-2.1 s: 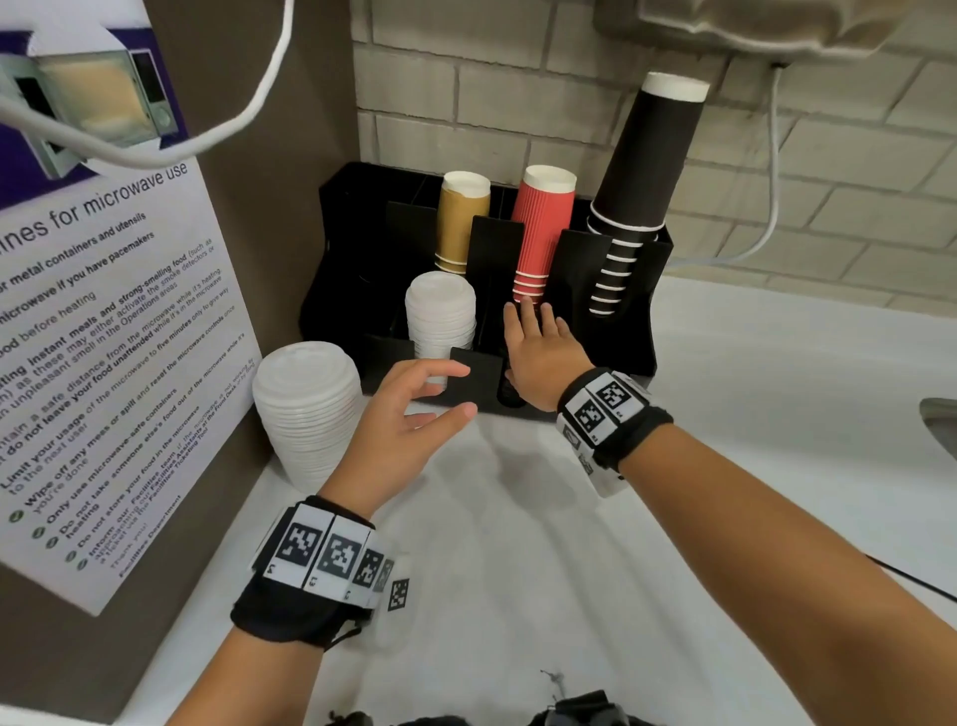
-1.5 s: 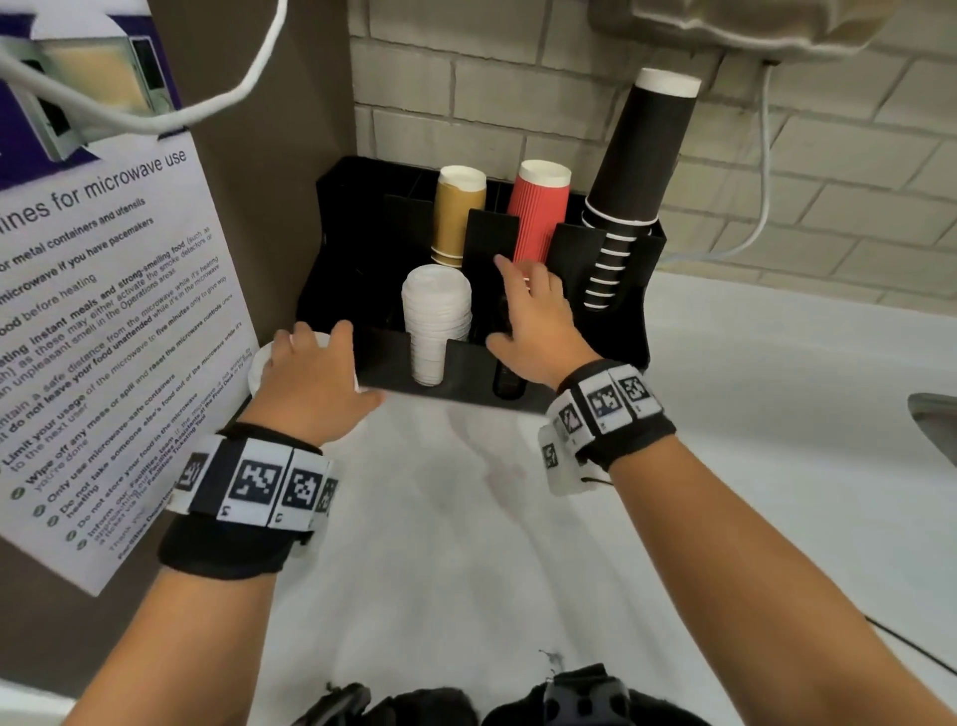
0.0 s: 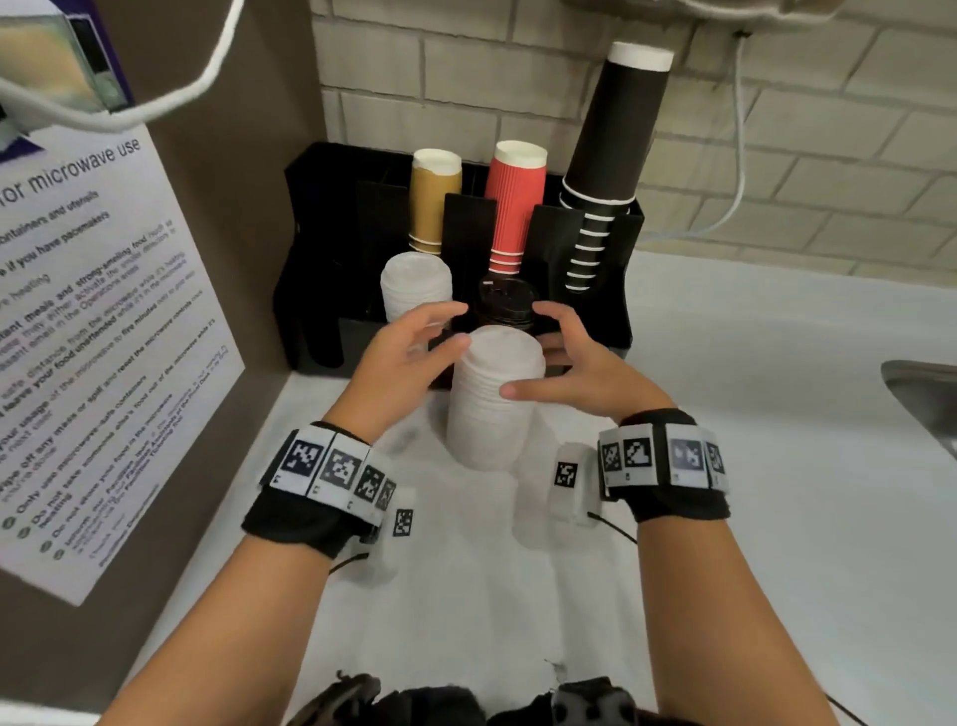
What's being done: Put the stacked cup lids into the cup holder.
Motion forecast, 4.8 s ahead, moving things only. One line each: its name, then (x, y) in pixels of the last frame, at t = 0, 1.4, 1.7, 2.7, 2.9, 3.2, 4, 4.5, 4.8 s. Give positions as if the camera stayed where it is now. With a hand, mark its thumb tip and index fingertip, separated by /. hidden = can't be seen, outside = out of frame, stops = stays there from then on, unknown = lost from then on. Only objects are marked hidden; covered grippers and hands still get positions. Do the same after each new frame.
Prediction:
small bunch of white lids: hidden (469, 301) (482, 282) (566, 373) (567, 374) (576, 375) stops
left hand: (463, 339)/(469, 306) (516, 358)/(441, 254) (506, 352)/(445, 242) (413, 354)/(412, 328) (410, 356)/(410, 332) (405, 357)/(406, 333) (465, 379)/(427, 308) (501, 401)/(449, 275) (505, 403)/(450, 276)
right hand: (502, 391)/(532, 304) (471, 341)/(456, 255) (479, 322)/(472, 242) (572, 387)/(558, 343) (565, 386)/(569, 358) (516, 313)/(513, 288) (460, 357)/(471, 294) (466, 347)/(465, 288) (477, 364)/(469, 296)

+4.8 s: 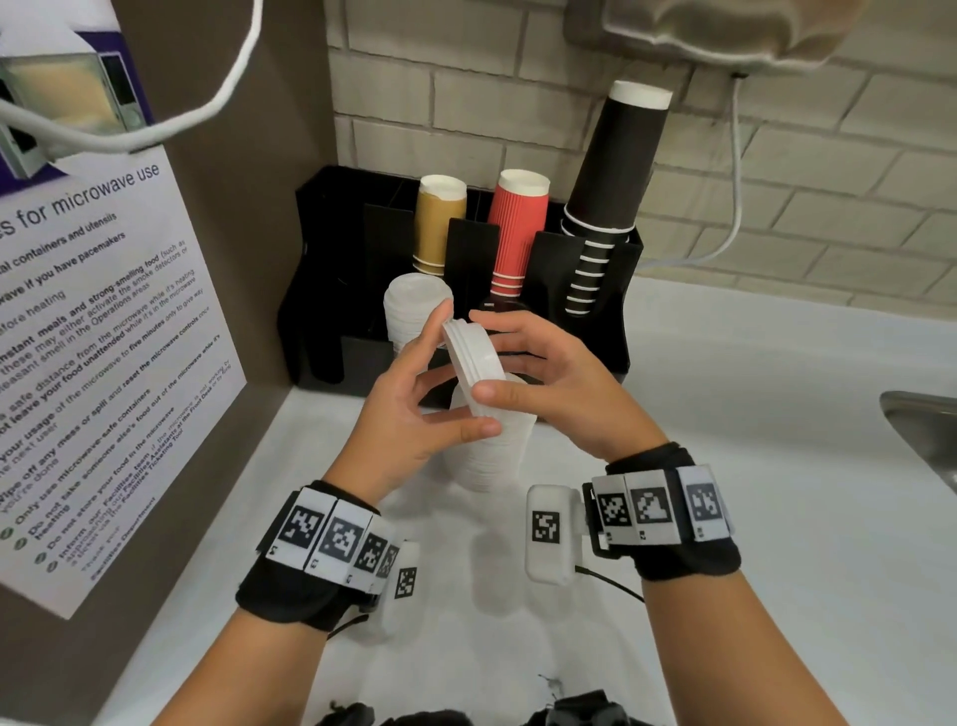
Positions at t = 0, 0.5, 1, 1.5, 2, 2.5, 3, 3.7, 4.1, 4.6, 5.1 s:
small bunch of white lids: (474, 364) (514, 340) (574, 342) (563, 398) (572, 382) (572, 382) (572, 382) (572, 382) (572, 382) (572, 382) hidden
small bunch of white lids: hidden hidden hidden hidden hidden hidden (463, 372) (487, 394) (495, 402) (589, 323) (561, 366)
left hand: (500, 426)/(451, 300) (474, 410)/(427, 303) (402, 386)/(396, 349) (401, 396)/(399, 362) (397, 384)/(399, 356) (406, 385)/(409, 359) (493, 423)/(445, 317) (516, 456)/(482, 324) (524, 462)/(485, 326) (425, 395)/(424, 358) (412, 396)/(413, 370)
right hand: (474, 387)/(468, 320) (497, 370)/(506, 297) (574, 376)/(570, 315) (566, 412)/(556, 361) (562, 346)/(550, 326) (457, 428)/(480, 367) (460, 377)/(482, 331) (487, 421)/(493, 340) (483, 420)/(499, 348) (571, 340)/(596, 286) (569, 398)/(552, 345)

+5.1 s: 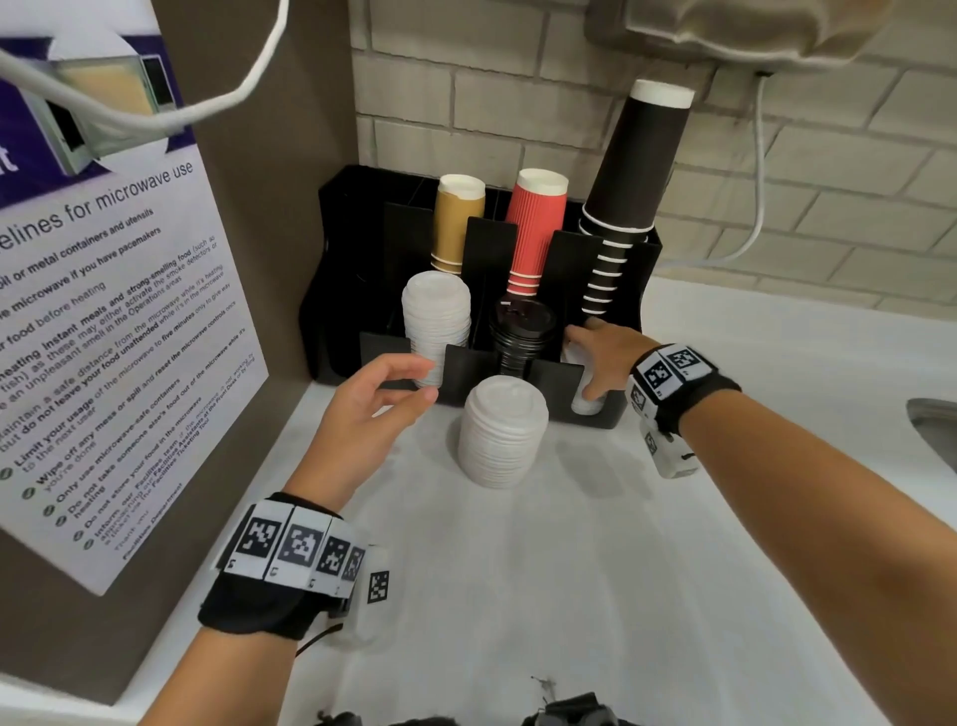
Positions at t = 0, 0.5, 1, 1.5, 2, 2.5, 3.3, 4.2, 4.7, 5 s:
small bunch of white lids: hidden hidden hidden (495, 391) (488, 383) (496, 383) (500, 394) (580, 350) (574, 361) (581, 355)
left hand: (429, 390)/(431, 365) (431, 390)/(435, 365) (425, 385)/(429, 362) (439, 392)/(436, 362) (502, 430)/(476, 324) (519, 441)/(487, 326) (535, 459)/(486, 321) (419, 386)/(421, 355) (426, 387)/(430, 356) (428, 386)/(433, 357)
right hand: (584, 397)/(568, 344) (583, 410)/(576, 363) (504, 416)/(505, 363) (479, 424)/(494, 363) (487, 400)/(487, 330) (490, 417)/(497, 341) (486, 424)/(506, 349) (591, 387)/(568, 333) (577, 407)/(574, 353) (577, 401)/(578, 355)

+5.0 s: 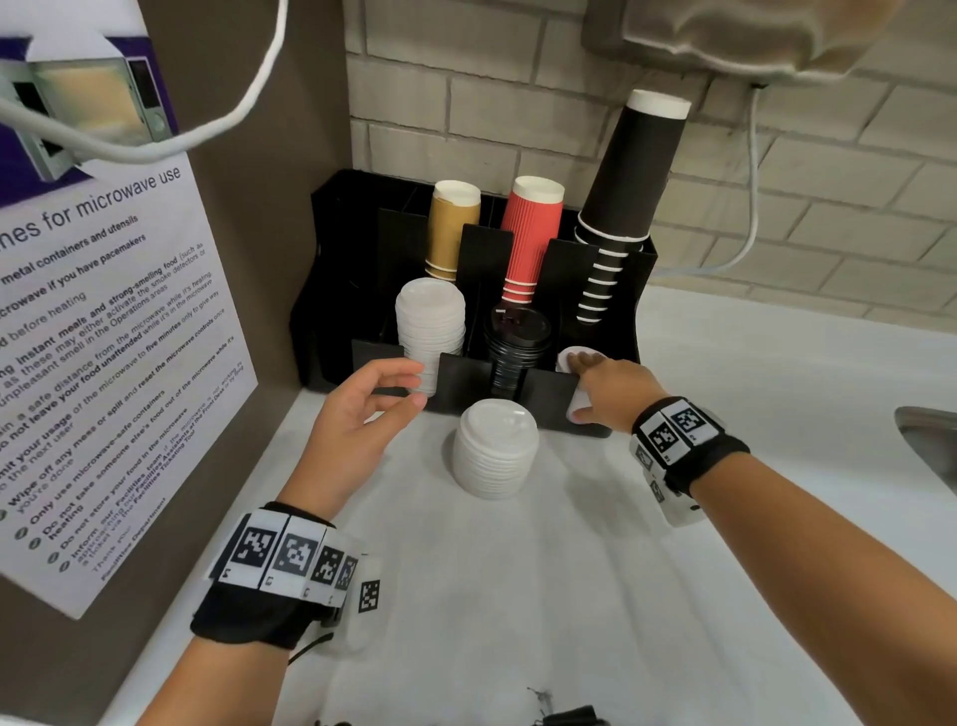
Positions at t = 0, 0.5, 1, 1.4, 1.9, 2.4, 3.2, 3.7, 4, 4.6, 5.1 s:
small bunch of white lids: hidden hidden (476, 407) (459, 400) (486, 399) (594, 305) (570, 361) (579, 358) stops
small bunch of white lids: hidden hidden hidden hidden hidden hidden hidden hidden hidden (483, 392) (494, 407)
left hand: (422, 397)/(427, 368) (420, 395)/(424, 368) (431, 408)/(427, 368) (505, 444)/(469, 337) (523, 464)/(490, 339) (435, 388)/(428, 349) (421, 395)/(423, 367) (418, 397)/(421, 370) (422, 401)/(424, 376) (476, 437)/(450, 355) (513, 468)/(483, 347)
right hand: (571, 410)/(573, 363) (502, 417)/(497, 377) (467, 439)/(476, 369) (472, 400)/(470, 348) (488, 425)/(493, 357) (584, 332)/(602, 269) (577, 396)/(572, 347) (569, 386)/(562, 311) (475, 472)/(473, 400) (464, 418)/(473, 358) (485, 430)/(495, 358)

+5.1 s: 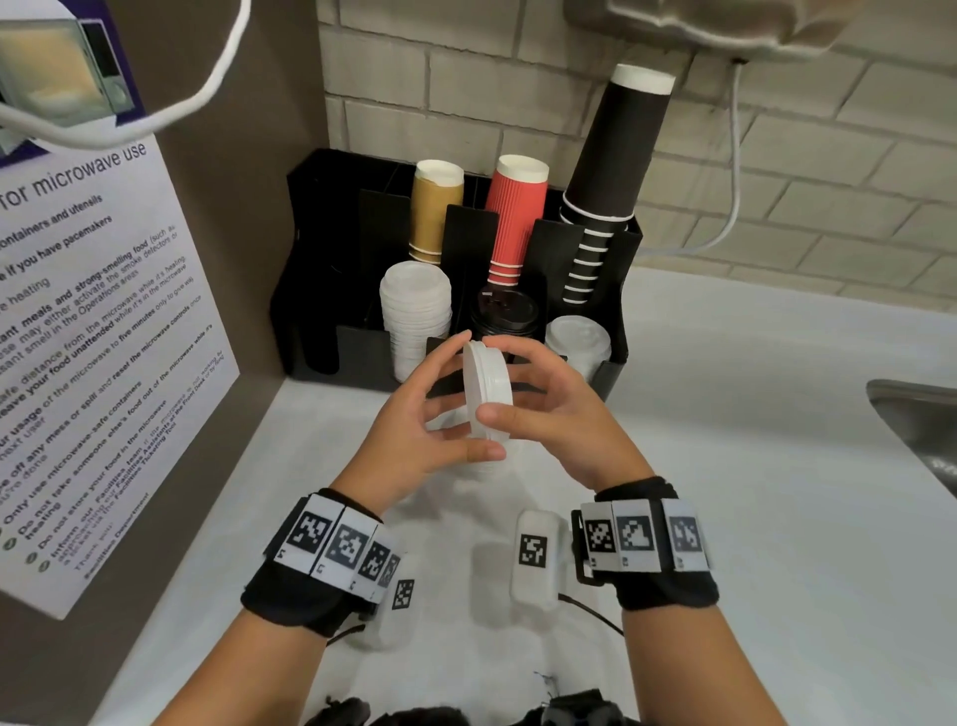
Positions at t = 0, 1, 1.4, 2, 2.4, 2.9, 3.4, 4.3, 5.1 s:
small bunch of white lids: (486, 389) (568, 336) (566, 337) (579, 339) (579, 339) (579, 339) (579, 339) hidden hidden
small bunch of white lids: hidden hidden hidden hidden (474, 383) (490, 407) (491, 416) (571, 327) (586, 331)
left hand: (505, 449)/(472, 329) (399, 377)/(403, 351) (398, 376)/(400, 351) (390, 386)/(394, 363) (464, 434)/(429, 344) (512, 467)/(470, 344) (513, 472)/(472, 346) (401, 388)/(401, 361) (398, 389)/(400, 363)
right hand: (476, 412)/(484, 340) (579, 367)/(554, 307) (571, 379)/(554, 303) (462, 471)/(450, 401) (459, 414)/(461, 347) (489, 410)/(488, 346) (476, 437)/(485, 362) (580, 361)/(556, 306) (502, 403)/(483, 361)

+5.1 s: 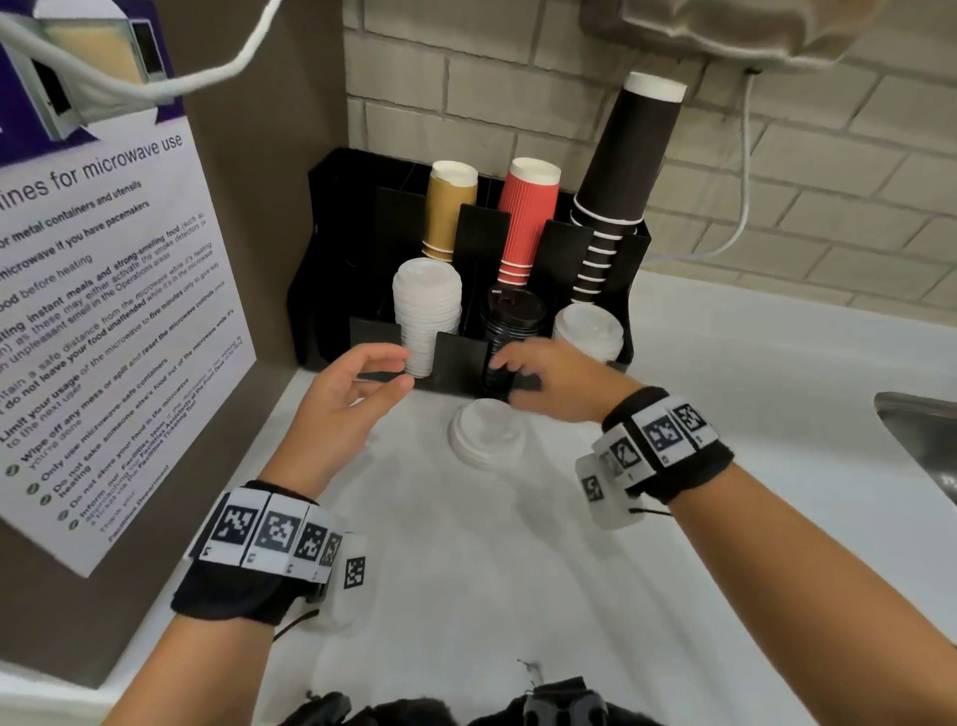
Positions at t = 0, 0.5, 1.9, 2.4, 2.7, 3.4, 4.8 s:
stack of white cup lids: (487, 434) (475, 432) (506, 378) (520, 361) (606, 273) (597, 300) (567, 317)
left hand: (407, 378)/(411, 353) (420, 385)/(422, 358) (552, 450)/(503, 325) (573, 434)/(497, 290) (460, 375)/(448, 333) (416, 374)/(418, 347) (484, 390)/(466, 321)
right hand: (507, 397)/(491, 356) (474, 471)/(462, 400) (495, 393)/(495, 331) (493, 382)/(502, 323) (587, 294)/(599, 246) (587, 322)/(573, 272) (559, 324)/(569, 287)

